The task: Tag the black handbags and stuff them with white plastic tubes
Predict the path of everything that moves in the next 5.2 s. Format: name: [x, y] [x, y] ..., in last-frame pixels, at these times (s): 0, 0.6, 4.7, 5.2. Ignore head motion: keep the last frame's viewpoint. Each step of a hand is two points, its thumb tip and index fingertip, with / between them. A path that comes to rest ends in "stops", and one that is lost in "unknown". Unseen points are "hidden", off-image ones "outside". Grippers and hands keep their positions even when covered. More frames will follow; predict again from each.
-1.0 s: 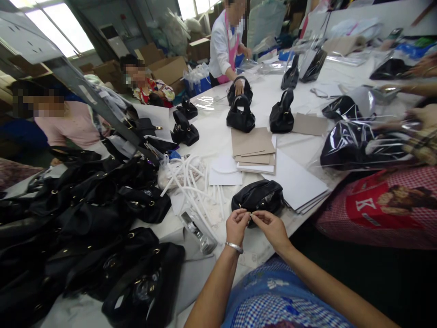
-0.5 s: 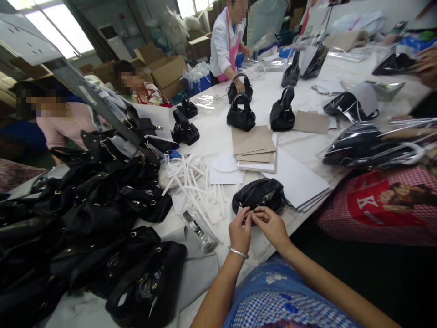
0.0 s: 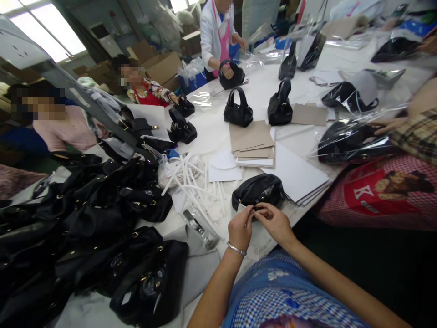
small black leather handbag: [257, 192] [259, 192] [248, 210] [248, 213]
left hand: [253, 217]/[253, 206] [247, 214]/[237, 202] [244, 217]/[242, 218] [247, 218]/[246, 215]
right hand: [256, 213]/[257, 206] [256, 217]/[252, 215] [261, 218]/[255, 210] [262, 219]/[255, 209]

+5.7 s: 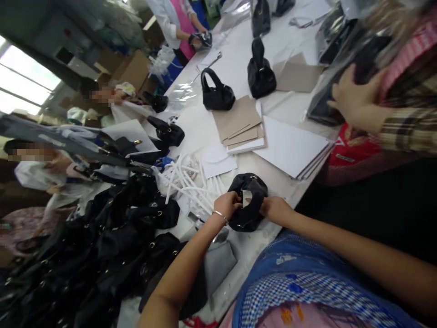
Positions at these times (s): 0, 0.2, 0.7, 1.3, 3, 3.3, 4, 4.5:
small black leather handbag: [247, 202] [247, 200] [247, 200] [246, 199] [249, 195] [244, 193] stops
left hand: [241, 206]/[238, 200] [238, 196]/[238, 192] [236, 202]/[237, 196] [240, 204]/[236, 196] [231, 193]/[229, 185] [233, 201]/[234, 196] [234, 201]/[235, 197] [235, 202]/[237, 199]

